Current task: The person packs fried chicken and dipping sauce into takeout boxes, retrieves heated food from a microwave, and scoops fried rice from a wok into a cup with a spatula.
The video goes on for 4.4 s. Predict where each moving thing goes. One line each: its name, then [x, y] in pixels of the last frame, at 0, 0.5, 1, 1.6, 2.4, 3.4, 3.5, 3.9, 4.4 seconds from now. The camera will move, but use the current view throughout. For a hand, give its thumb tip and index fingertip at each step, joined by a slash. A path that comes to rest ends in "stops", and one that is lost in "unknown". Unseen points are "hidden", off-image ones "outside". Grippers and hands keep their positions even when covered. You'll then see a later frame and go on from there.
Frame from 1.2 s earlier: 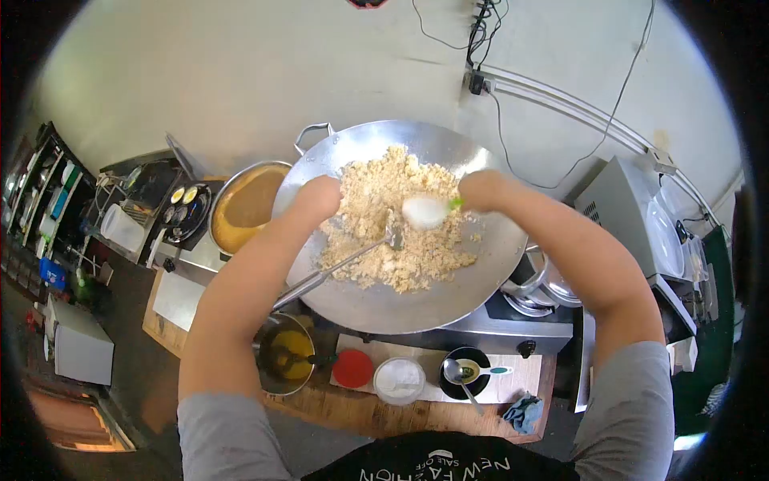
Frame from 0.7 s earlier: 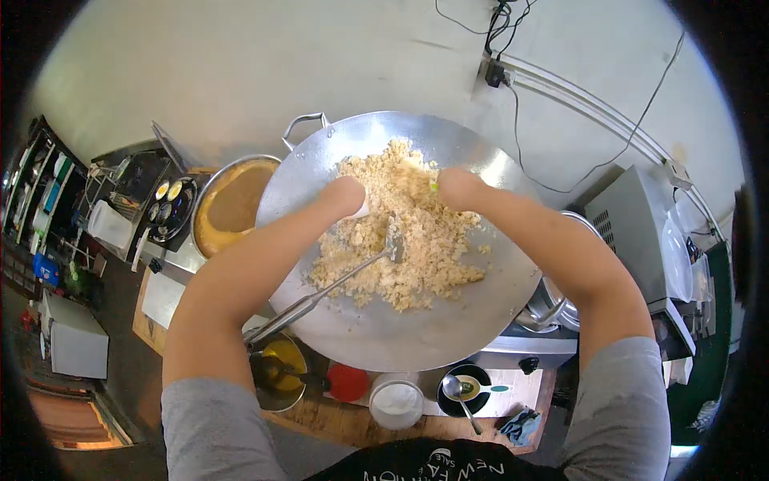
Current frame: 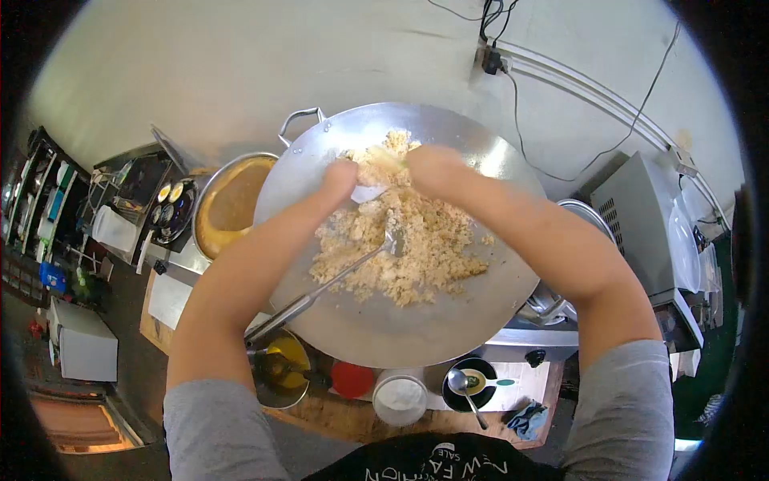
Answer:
white plastic measuring cup: [368, 190] [364, 193] [375, 186] [407, 275] [400, 302] [362, 287] [358, 284] [415, 333] [683, 413]
white rice paddle with green handle: [389, 164] [395, 170] [396, 158] [424, 259] [426, 293] [453, 302] [461, 312] [490, 349] [490, 349]
left hand: [356, 176]/[352, 182] [356, 180]/[351, 188] [359, 163]/[355, 174] [384, 251]/[379, 261] [359, 286]/[363, 301] [321, 295]/[323, 301] [313, 301]/[317, 299] [362, 370]/[367, 381] [675, 433]/[672, 433]
right hand: [423, 179]/[426, 179] [420, 187]/[420, 186] [439, 191]/[434, 183] [459, 289]/[448, 279] [452, 318]/[442, 299] [470, 315]/[467, 304] [450, 317]/[454, 306] [544, 457]/[550, 450] [635, 476]/[637, 473]

